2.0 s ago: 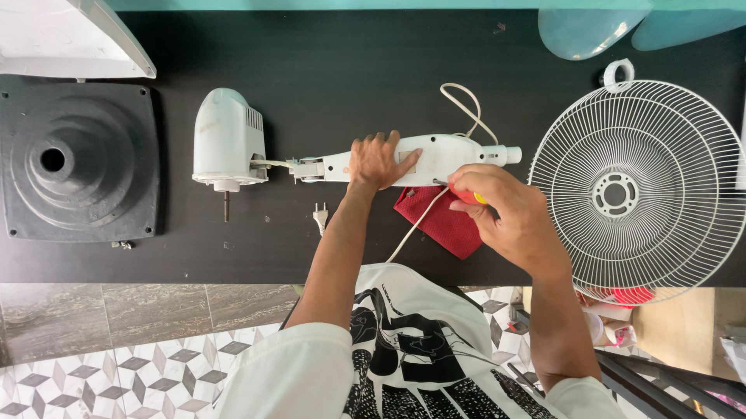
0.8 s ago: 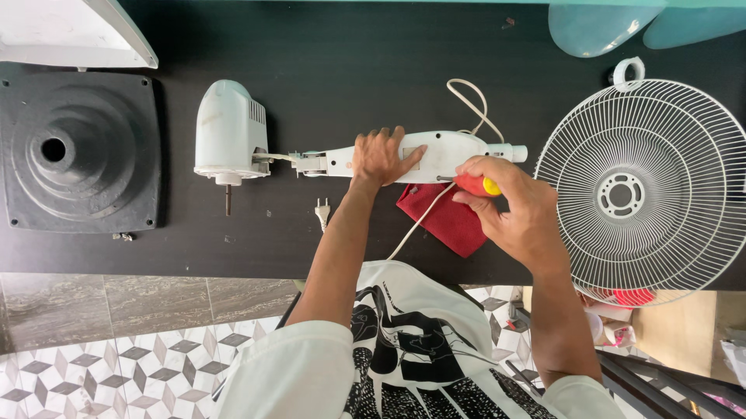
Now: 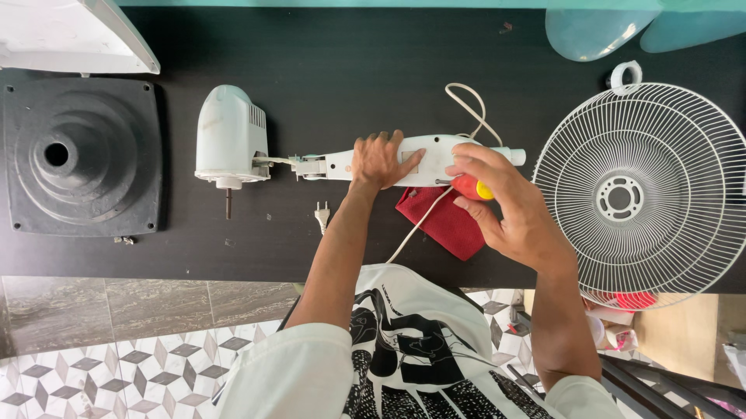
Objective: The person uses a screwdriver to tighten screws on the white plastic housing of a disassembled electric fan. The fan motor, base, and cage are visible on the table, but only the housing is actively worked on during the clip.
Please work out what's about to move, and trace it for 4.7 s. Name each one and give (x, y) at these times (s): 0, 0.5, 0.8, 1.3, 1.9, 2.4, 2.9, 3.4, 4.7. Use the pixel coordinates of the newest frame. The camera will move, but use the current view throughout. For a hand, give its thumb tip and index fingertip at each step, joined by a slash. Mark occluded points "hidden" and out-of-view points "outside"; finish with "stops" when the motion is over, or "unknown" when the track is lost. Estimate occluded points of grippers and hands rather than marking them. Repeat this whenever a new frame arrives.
red screwdriver with yellow cap: (467, 186) (474, 179) (478, 173) (469, 201) (488, 179) (467, 194) (488, 178) (474, 194) (483, 179)
right hand: (457, 204)/(458, 159) (460, 178)/(482, 161) (460, 170)/(486, 150) (459, 215)/(457, 195) (468, 172)/(498, 156) (449, 209)/(459, 180) (466, 174)/(499, 158) (458, 206)/(470, 181) (460, 181)/(495, 160)

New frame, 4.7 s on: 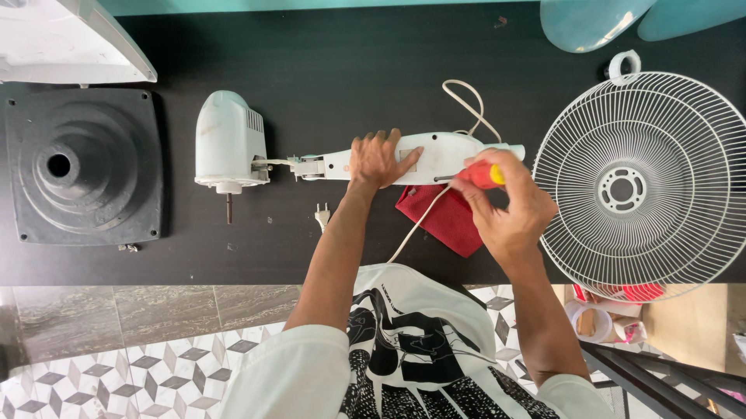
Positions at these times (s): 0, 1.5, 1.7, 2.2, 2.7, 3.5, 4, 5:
red screwdriver with yellow cap: (476, 175) (482, 174) (472, 186) (468, 190) (468, 183) (473, 189) (479, 191) (486, 183)
right hand: (453, 177)/(487, 154) (460, 175)/(493, 153) (460, 199)/(473, 167) (448, 195)/(472, 175) (447, 187)/(473, 164) (460, 187)/(480, 172) (459, 184)/(488, 171) (464, 177)/(502, 159)

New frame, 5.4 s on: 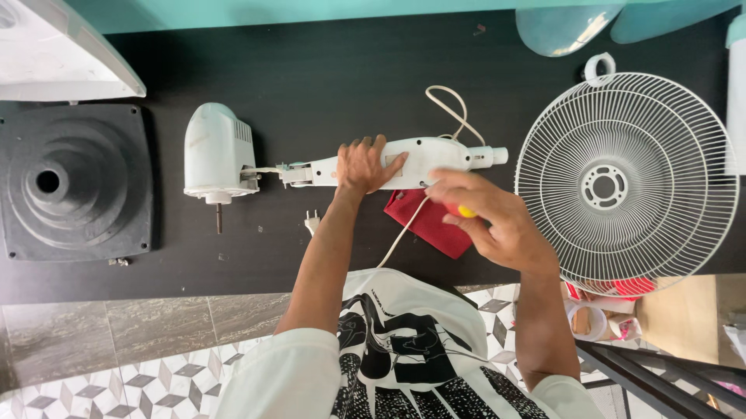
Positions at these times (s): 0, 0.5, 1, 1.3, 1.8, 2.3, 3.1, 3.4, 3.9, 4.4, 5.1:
red screwdriver with yellow cap: (452, 204) (464, 186) (453, 210) (462, 196) (473, 188) (464, 207) (460, 204) (462, 199) (522, 193) (579, 186) (537, 185)
left hand: (405, 157)/(381, 144) (407, 157)/(381, 143) (407, 157)/(381, 147) (406, 157)/(380, 146) (405, 157)/(380, 145) (405, 158)/(380, 146) (409, 158)/(383, 147) (408, 159)/(383, 149) (408, 157)/(384, 140) (405, 201)/(402, 142) (405, 202)/(397, 147)
right hand: (444, 219)/(442, 196) (442, 184)/(471, 165) (447, 222)/(436, 202) (451, 203)/(466, 182) (452, 192)/(483, 167) (458, 212)/(464, 204) (466, 224)/(455, 190) (459, 201)/(469, 186) (516, 199)/(557, 174) (600, 191)/(661, 181) (545, 193)/(594, 181)

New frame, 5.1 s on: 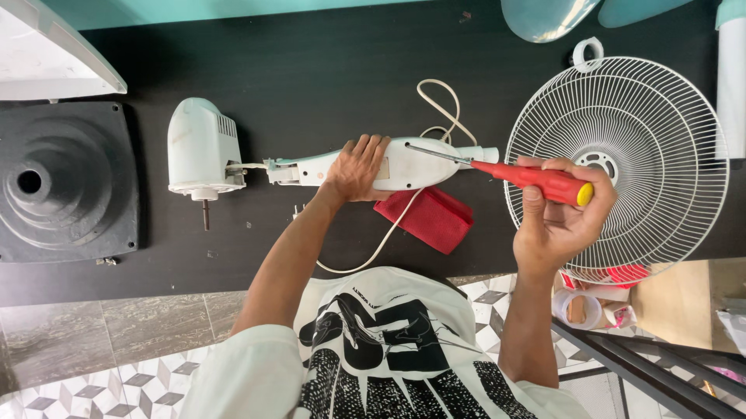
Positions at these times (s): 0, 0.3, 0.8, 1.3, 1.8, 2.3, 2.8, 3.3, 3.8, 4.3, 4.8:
red screwdriver with yellow cap: (519, 176) (510, 173) (485, 182) (481, 188) (438, 189) (444, 155) (434, 121) (413, 106) (430, 99) (422, 122) (431, 107)
right hand: (527, 184)/(574, 171) (516, 182)/(559, 172) (480, 193)/(518, 181) (480, 204)/(522, 192) (438, 197)/(444, 193) (429, 159)/(457, 139) (425, 130)/(430, 106) (403, 120)/(396, 77) (410, 102)/(424, 73) (412, 133)/(406, 107) (409, 112)/(427, 80)

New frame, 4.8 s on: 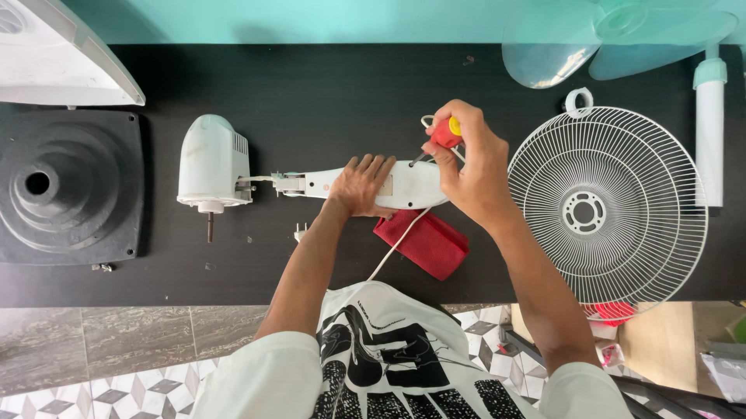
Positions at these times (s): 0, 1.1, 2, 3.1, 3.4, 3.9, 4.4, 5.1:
red screwdriver with yellow cap: (442, 136) (431, 134) (450, 130) (440, 137) (439, 144) (461, 118) (441, 139) (446, 134)
right hand: (422, 139)/(440, 113) (430, 146)/(419, 116) (429, 131)/(453, 102) (445, 152)/(435, 112) (439, 149)/(433, 135) (446, 116)/(468, 92) (437, 146)/(437, 127) (448, 153)/(435, 109)

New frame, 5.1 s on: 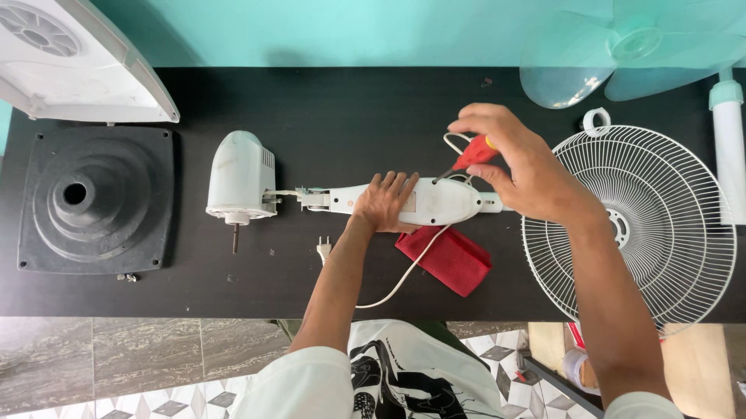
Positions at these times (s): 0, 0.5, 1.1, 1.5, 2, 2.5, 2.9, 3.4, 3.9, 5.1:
red screwdriver with yellow cap: (471, 155) (478, 146) (456, 167) (472, 151) (474, 159) (480, 158) (476, 163) (568, 201) (591, 234) (557, 223)
left hand: (416, 234)/(413, 173) (416, 234)/(413, 173) (416, 233)/(413, 173) (415, 234)/(412, 173) (414, 234)/(412, 173) (413, 234)/(411, 172) (413, 233)/(412, 171) (422, 224)/(411, 172) (419, 202)/(405, 177) (418, 203)/(401, 178)
right hand: (472, 173)/(461, 132) (462, 148)/(480, 132) (455, 184)/(447, 151) (460, 156)/(478, 128) (476, 173)/(463, 136) (472, 158)/(482, 142) (458, 167)/(480, 130) (566, 199)/(607, 184) (597, 232)/(642, 231) (545, 220)/(574, 210)

